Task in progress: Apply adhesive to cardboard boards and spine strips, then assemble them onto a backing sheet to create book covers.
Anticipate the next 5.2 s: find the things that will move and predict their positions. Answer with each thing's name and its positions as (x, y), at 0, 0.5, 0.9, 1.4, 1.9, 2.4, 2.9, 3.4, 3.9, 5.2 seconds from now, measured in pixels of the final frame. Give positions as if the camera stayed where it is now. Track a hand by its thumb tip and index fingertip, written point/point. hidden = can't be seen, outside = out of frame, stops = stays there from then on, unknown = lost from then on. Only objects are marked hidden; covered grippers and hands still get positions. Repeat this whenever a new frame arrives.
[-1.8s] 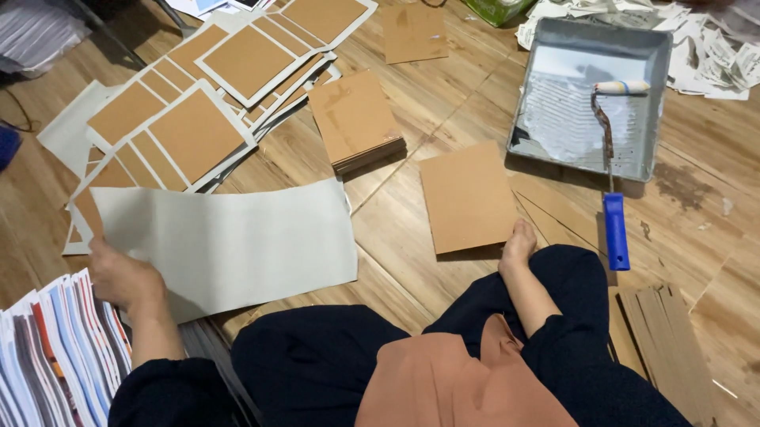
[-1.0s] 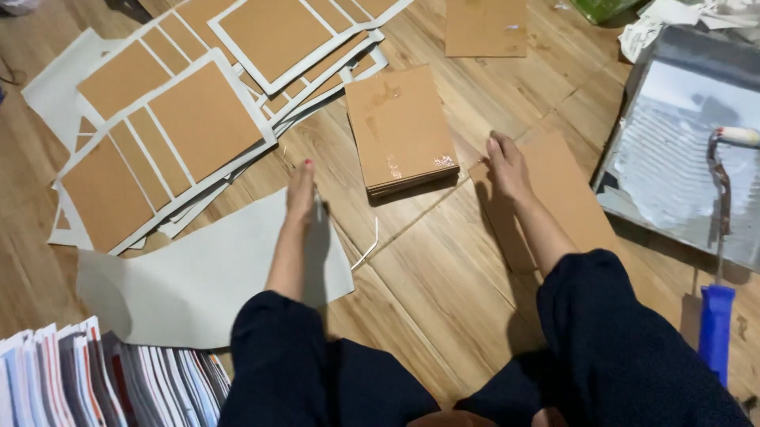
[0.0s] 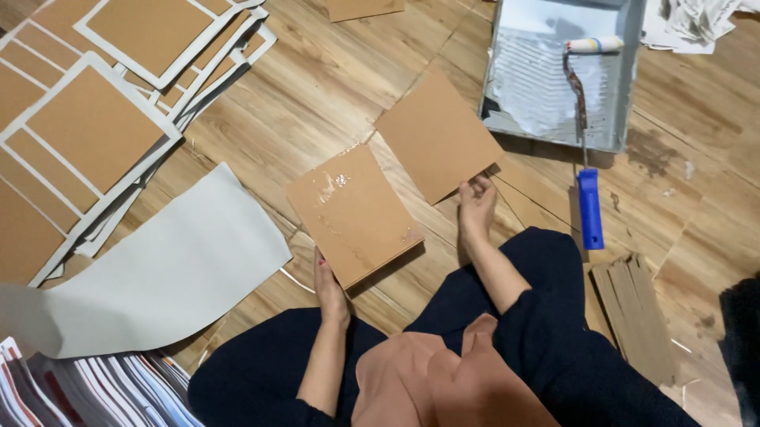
single cardboard board: (437, 135) (379, 78) stops
stack of cardboard boards: (354, 216) (350, 213) (349, 215) (353, 196) stops
cardboard spine strip: hidden hidden (489, 169) (456, 202) (393, 236) (341, 218) (324, 229) (328, 225) (322, 229) (320, 214)
cardboard spine strip: hidden hidden (502, 188) (427, 201) (324, 247) (296, 264) (304, 257) (305, 257) (311, 253) (345, 202)
left hand: (319, 250)/(313, 236) (320, 260)/(313, 246) (320, 263)/(313, 247) (394, 251)/(367, 223) (306, 271)/(340, 252) (294, 280)/(301, 273) (318, 274)/(313, 268) (315, 275)/(307, 267) (323, 273)/(319, 269) (362, 269)/(329, 227)
right hand: (463, 182)/(480, 179) (454, 125)/(462, 123) (495, 203)/(515, 176) (433, 174)/(438, 181) (387, 197)/(387, 197) (323, 186)/(328, 183) (343, 260)/(336, 243) (363, 277)/(345, 254) (354, 275)/(349, 250) (366, 223)/(365, 209)

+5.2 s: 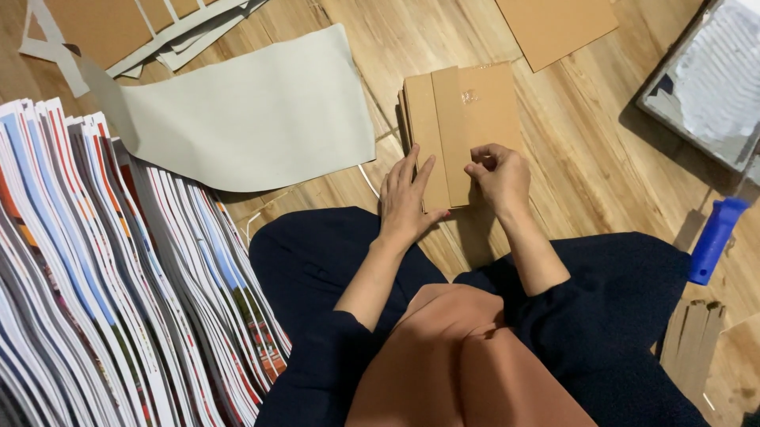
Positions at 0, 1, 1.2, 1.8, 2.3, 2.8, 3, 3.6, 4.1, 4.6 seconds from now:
cardboard spine strip: (425, 140) (425, 140) (424, 131) (441, 128) (441, 128) (441, 128) (441, 128) (430, 125) stops
cardboard spine strip: hidden hidden hidden (704, 345) (715, 350) (723, 352) outside (484, 118) (478, 120) (480, 123)
left hand: (446, 214)/(433, 157) (452, 214)/(438, 156) (452, 207)/(429, 140) (460, 187)/(435, 136) (456, 180)/(429, 136) (445, 181)/(417, 143) (449, 183)/(424, 144) (464, 194)/(442, 140) stops
right hand: (466, 169)/(471, 154) (467, 172)/(474, 158) (618, 184)/(632, 172) (710, 356)/(713, 357) (719, 360)/(722, 358) (735, 380)/(731, 378) (751, 331)/(752, 323) (497, 138)/(502, 132) (492, 139)/(498, 125) (491, 143)/(499, 131)

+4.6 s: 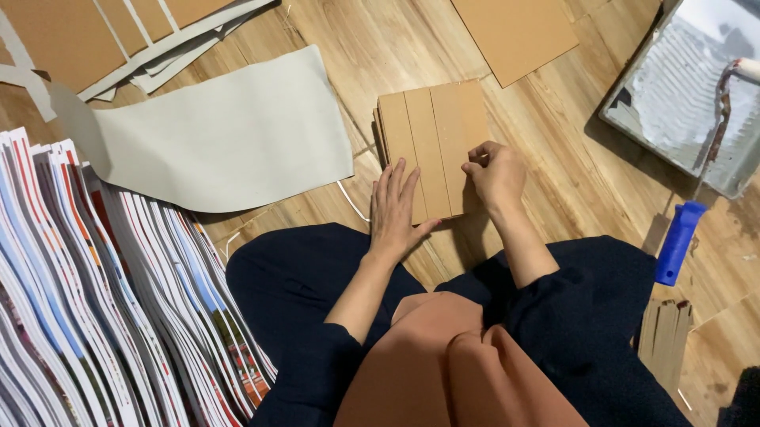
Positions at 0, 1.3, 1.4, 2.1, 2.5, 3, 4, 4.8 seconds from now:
cardboard spine strip: (452, 149) (454, 147) (455, 146) (455, 144) (473, 142) (459, 146) stops
right hand: (464, 169)/(471, 157) (451, 211)/(459, 166) (452, 210)/(459, 167) (463, 180)/(477, 168) (466, 178)/(474, 170) (461, 185)/(484, 166) (466, 217)/(472, 170) (465, 221)/(470, 168)

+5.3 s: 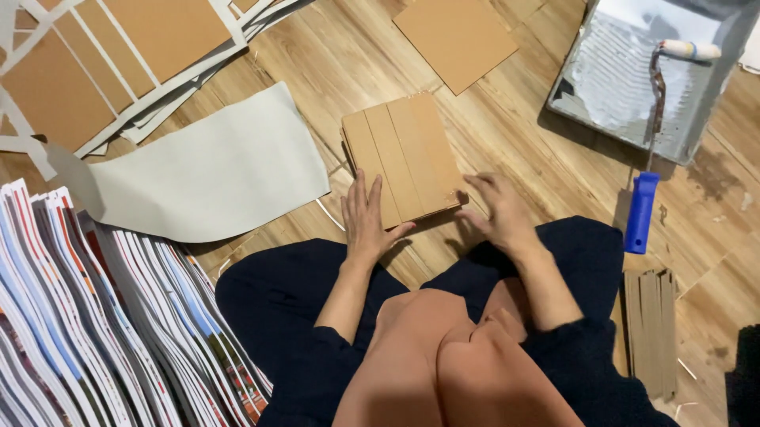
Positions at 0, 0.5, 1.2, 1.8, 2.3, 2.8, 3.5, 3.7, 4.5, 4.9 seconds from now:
cardboard spine strip: hidden hidden hidden hidden (678, 330) (678, 336) (710, 333) (722, 239) (432, 145) (433, 145)
left hand: (415, 227)/(378, 175) (405, 234)/(354, 179) (406, 228)/(364, 178) (407, 224)/(366, 177) (406, 223)/(365, 175) (407, 228)/(364, 180) (404, 231)/(362, 181) (411, 230)/(358, 174) stops
right hand: (458, 214)/(465, 176) (655, 332)/(690, 351) (641, 322)/(676, 330) (673, 333)/(679, 331) (682, 338)/(684, 332) (682, 344)/(686, 342) (748, 340)/(749, 346) (758, 235)/(746, 239) (454, 150)/(454, 146) (453, 152)/(454, 147)

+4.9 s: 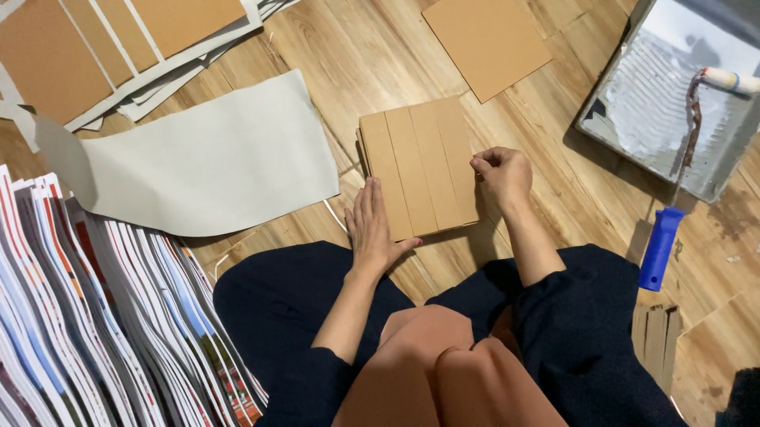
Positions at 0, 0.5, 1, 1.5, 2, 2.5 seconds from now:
cardboard spine strip: (457, 160) (454, 159) (477, 135) stops
paint roller with blue handle: (679, 181) (679, 181) (681, 174) (700, 131) (687, 123) (697, 213)
left hand: (420, 245)/(376, 179) (420, 243)/(369, 177) (424, 233)/(379, 176) (435, 221)/(383, 164) (426, 218)/(384, 168) (424, 221)/(381, 175)
right hand: (473, 165)/(475, 160) (473, 163)/(475, 160) (640, 223)/(696, 213) (686, 206)/(716, 191) (693, 206)/(722, 177) (717, 347)/(755, 307)

